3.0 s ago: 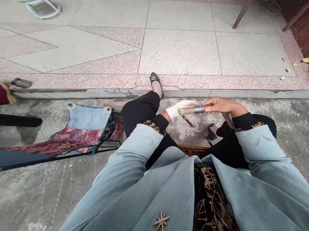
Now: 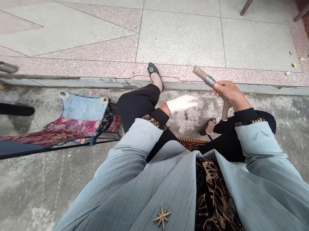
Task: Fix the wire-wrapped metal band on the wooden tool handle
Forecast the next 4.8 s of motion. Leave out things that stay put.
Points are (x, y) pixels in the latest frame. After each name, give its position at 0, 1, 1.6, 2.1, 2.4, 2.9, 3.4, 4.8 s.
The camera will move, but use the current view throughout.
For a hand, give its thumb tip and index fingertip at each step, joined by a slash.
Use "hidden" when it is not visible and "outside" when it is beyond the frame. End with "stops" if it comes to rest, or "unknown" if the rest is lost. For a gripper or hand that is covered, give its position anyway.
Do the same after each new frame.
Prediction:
curved wooden handle with wire band: (212, 84) (211, 90) (205, 98) (210, 98) (210, 90) (205, 103) (209, 96) (210, 98)
right hand: (209, 85)/(212, 90) (212, 93)/(211, 97) (206, 99)/(209, 101) (211, 101)/(210, 104) (207, 91)/(210, 95) (206, 104)/(209, 107) (209, 100)/(209, 103) (211, 101)/(209, 102)

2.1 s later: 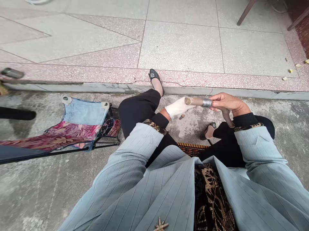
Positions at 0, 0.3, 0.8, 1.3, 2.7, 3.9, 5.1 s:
curved wooden handle with wire band: (210, 103) (209, 95) (205, 108) (208, 102) (209, 104) (205, 114) (207, 116)
right hand: (210, 106)/(209, 109) (206, 97)/(209, 100) (206, 109)/(209, 112) (208, 106)/(209, 108) (210, 106)/(209, 107) (207, 117)/(209, 118) (209, 118)/(212, 119)

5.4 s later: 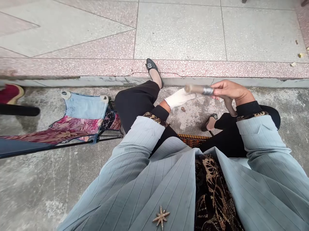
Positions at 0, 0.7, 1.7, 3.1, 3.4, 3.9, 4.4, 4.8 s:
curved wooden handle with wire band: (211, 92) (205, 95) (207, 86) (206, 95) (205, 106) (203, 77) (207, 69) (199, 73)
small brown stick: (183, 108) (184, 109) (181, 109) (185, 109) (184, 110) (183, 111) (177, 109) (172, 107)
left hand: (197, 97)/(195, 100) (197, 102)/(195, 105) (199, 102)/(195, 103) (197, 104)/(193, 106) (196, 102)/(195, 103) (197, 97)/(196, 95) (197, 89)/(196, 91) (187, 88)/(185, 90)
right hand: (212, 95)/(211, 97) (207, 97)/(209, 99) (207, 88)/(210, 91) (207, 97)/(209, 98) (208, 109)/(207, 109) (201, 82)/(206, 84) (203, 72)/(208, 75) (199, 76)/(201, 78)

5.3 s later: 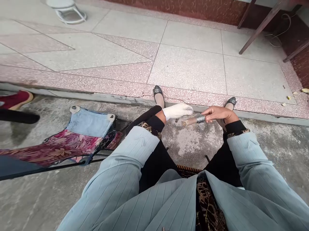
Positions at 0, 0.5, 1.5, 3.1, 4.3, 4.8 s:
curved wooden handle with wire band: (203, 119) (207, 105) (208, 108) (200, 117) (201, 125) (207, 109)
small brown stick: (177, 120) (189, 128) (192, 134) hidden hidden (186, 132)
left hand: (194, 113)/(190, 116) (196, 120)/(191, 124) (198, 123)/(194, 127) (190, 124)/(192, 126) (193, 122)/(191, 123) (201, 123)/(199, 127)
right hand: (204, 121)/(201, 121) (205, 108)/(208, 111) (206, 110)/(207, 114) (199, 119)/(200, 122) (202, 127)/(205, 128) (205, 110)/(208, 114)

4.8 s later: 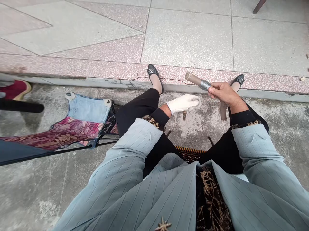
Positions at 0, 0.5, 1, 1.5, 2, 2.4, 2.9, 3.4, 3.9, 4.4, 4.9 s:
curved wooden handle with wire band: (208, 87) (204, 103) (205, 96) (207, 94) (205, 103) (207, 94) (201, 101) (200, 96) (206, 101) (205, 105) (203, 89)
small brown stick: (184, 115) (184, 116) (183, 118) (192, 113) (188, 118) (193, 109) (190, 111) (188, 113) (183, 115) (185, 112) (187, 110)
left hand: (201, 104)/(199, 108) (192, 103)/(190, 107) (199, 102)/(196, 106) (196, 107)/(193, 111) (191, 105)/(190, 104) (196, 92)/(195, 96) (191, 90)/(194, 92) (196, 95)/(194, 100) (200, 105)/(199, 108) (196, 99)/(196, 101) (203, 95)/(201, 103)
right hand: (205, 89)/(209, 94) (206, 105)/(209, 106) (204, 100)/(205, 102) (208, 97)/(211, 97) (206, 107)/(202, 106) (205, 98)/(208, 100) (202, 103)/(202, 106) (199, 99)/(204, 102) (207, 103)/(211, 103) (207, 108)/(204, 107) (203, 93)/(206, 94)

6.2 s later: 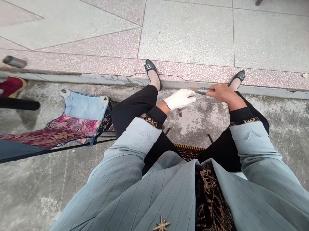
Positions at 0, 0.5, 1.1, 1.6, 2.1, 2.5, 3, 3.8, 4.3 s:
curved wooden handle with wire band: (205, 91) (204, 99) (206, 93) (209, 107) (209, 96) (207, 85) (204, 98) (208, 84) (207, 101)
small brown stick: (180, 112) (184, 111) (188, 111) (189, 112) (190, 114) hidden hidden hidden (184, 116)
left hand: (195, 99)/(194, 102) (195, 96)/(195, 98) (197, 104)/(197, 107) (196, 106)/(197, 108) (195, 104)/(196, 103) (199, 97)/(200, 100) (194, 97)/(194, 99) (202, 107)/(202, 111) (197, 100)/(195, 103)
right hand: (207, 94)/(210, 96) (205, 103)/(202, 102) (206, 96)/(210, 96) (209, 110)/(207, 109) (209, 99)/(206, 100) (206, 85)/(208, 91) (204, 101)/(209, 102) (206, 85)/(210, 92) (208, 104)/(211, 105)

